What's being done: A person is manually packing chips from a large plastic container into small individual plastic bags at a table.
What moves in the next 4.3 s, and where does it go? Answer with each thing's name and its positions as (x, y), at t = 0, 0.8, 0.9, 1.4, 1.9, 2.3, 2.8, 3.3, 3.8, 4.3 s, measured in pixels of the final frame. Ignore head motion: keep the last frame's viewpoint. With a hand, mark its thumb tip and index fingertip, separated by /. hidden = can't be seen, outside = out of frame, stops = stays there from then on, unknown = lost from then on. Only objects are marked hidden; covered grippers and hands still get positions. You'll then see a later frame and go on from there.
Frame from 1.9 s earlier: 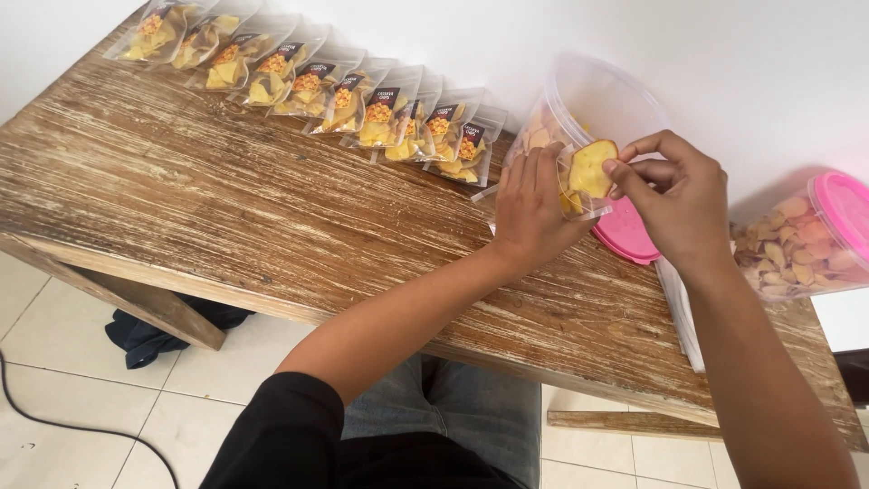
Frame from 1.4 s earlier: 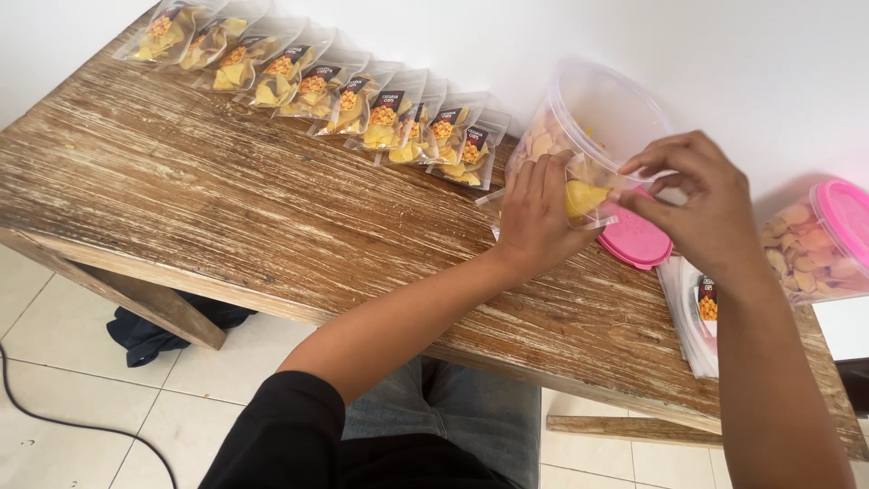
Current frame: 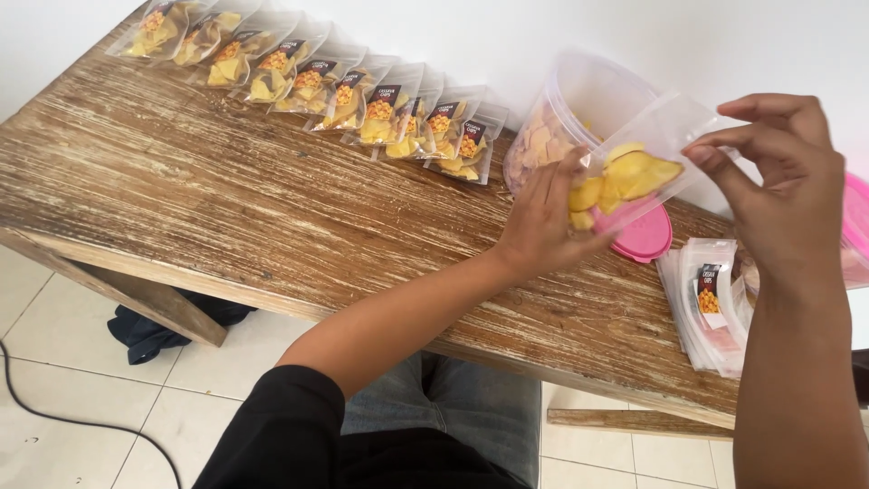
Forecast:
clear zip bag of chips: (622, 177) (578, 209) (583, 236) (574, 207) (573, 197) (565, 189) (565, 190) (583, 206) (573, 195) (569, 188)
pinch of yellow chips: hidden hidden hidden hidden hidden (651, 123) (592, 152) hidden hidden hidden
left hand: (620, 233)/(585, 148) (613, 214)/(585, 179) (626, 252)/(616, 209) (612, 229)/(580, 155) (607, 218)/(575, 145) (601, 205)/(567, 138) (611, 207)/(563, 138) (623, 223)/(595, 150) (614, 212)/(575, 137) (609, 204)/(567, 129)
right hand: (690, 146)/(700, 133) (639, 152)/(644, 155) (640, 118)/(643, 105) (611, 169)/(589, 152) (606, 172)/(587, 169) (644, 125)/(644, 120) (604, 155)/(589, 150) (593, 161)/(571, 156) (626, 146)/(606, 146) (635, 159)/(631, 139)

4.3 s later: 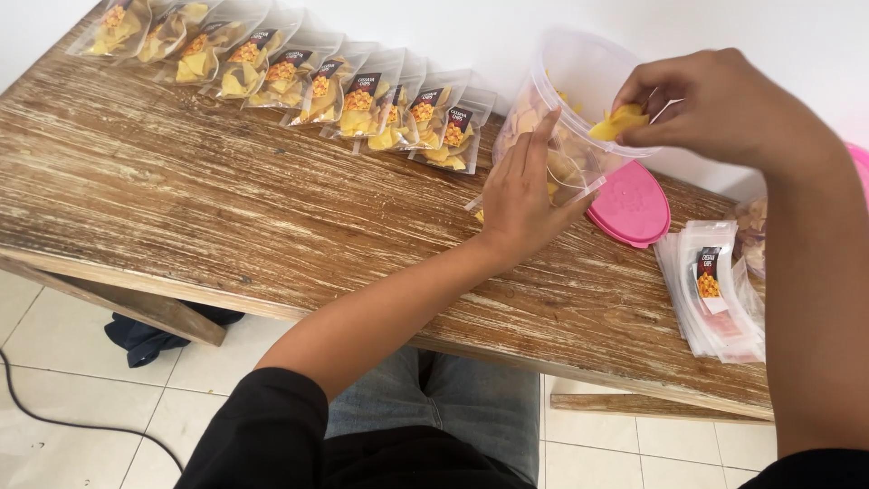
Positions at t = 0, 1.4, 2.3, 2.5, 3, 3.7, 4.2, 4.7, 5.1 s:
clear zip bag of chips: (557, 177) (554, 177) (561, 194) (567, 196) (564, 203) (565, 201) (564, 199) (573, 200) (576, 203)
pinch of yellow chips: (618, 124) (559, 165) hidden hidden hidden hidden hidden hidden hidden
left hand: (600, 191)/(553, 113) (602, 194)/(549, 108) (594, 163)/(587, 147) (587, 165)/(581, 149) (587, 151)/(580, 154) (588, 169)/(579, 162) (581, 165)/(568, 158) (584, 163)/(578, 163) (595, 166)/(588, 159)
right hand: (626, 143)/(622, 122) (580, 150)/(559, 146) (610, 154)/(632, 144) (605, 169)/(632, 151) (600, 170)/(602, 168) (603, 168)/(606, 167) (605, 167)/(607, 165) (592, 173)/(602, 166) (600, 172)/(609, 169)

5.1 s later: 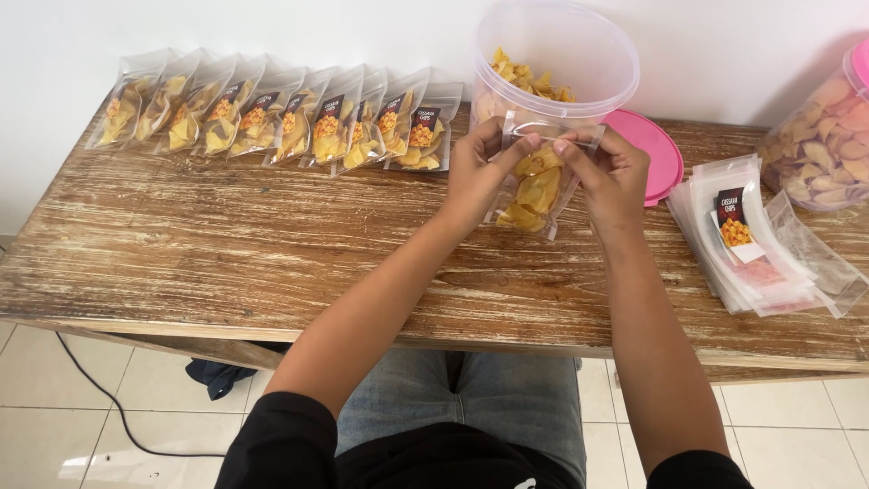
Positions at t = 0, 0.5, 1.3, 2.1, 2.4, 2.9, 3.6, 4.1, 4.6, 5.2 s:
clear zip bag of chips: (536, 178) (533, 191) (529, 194) (593, 185) (580, 157) (581, 157) (563, 171) (516, 213) (464, 211) (452, 119)
left hand: (542, 137)/(537, 132) (540, 143)/(541, 145) (534, 147)/(530, 144) (579, 198)/(590, 181) (572, 194)/(562, 152) (572, 189)/(551, 164) (554, 168)/(539, 168) (464, 158)/(447, 161) (423, 162)/(428, 164) (434, 154)/(430, 157)
right hand: (553, 141)/(564, 135) (539, 152)/(550, 141) (544, 148)/(554, 140) (627, 137)/(629, 121) (660, 113)/(614, 104) (597, 146)/(602, 117) (571, 160)/(579, 155) (520, 255)/(513, 228) (472, 225)/(472, 216) (447, 145)/(449, 134)

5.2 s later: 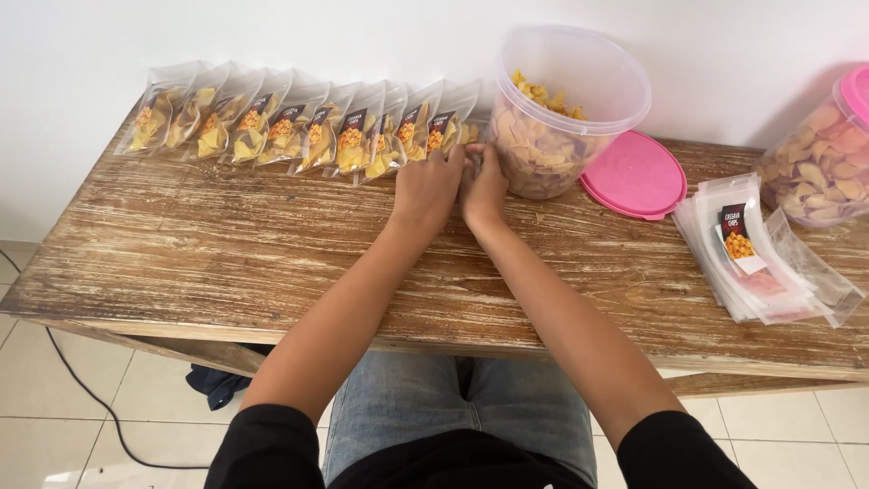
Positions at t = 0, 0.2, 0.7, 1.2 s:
left hand: (455, 166)/(451, 169) (451, 176)/(458, 161) (480, 181)/(479, 160) (498, 203)/(479, 217)
right hand: (466, 158)/(467, 147) (459, 155)/(469, 132) (621, 106)/(603, 89) (713, 207)/(728, 170)

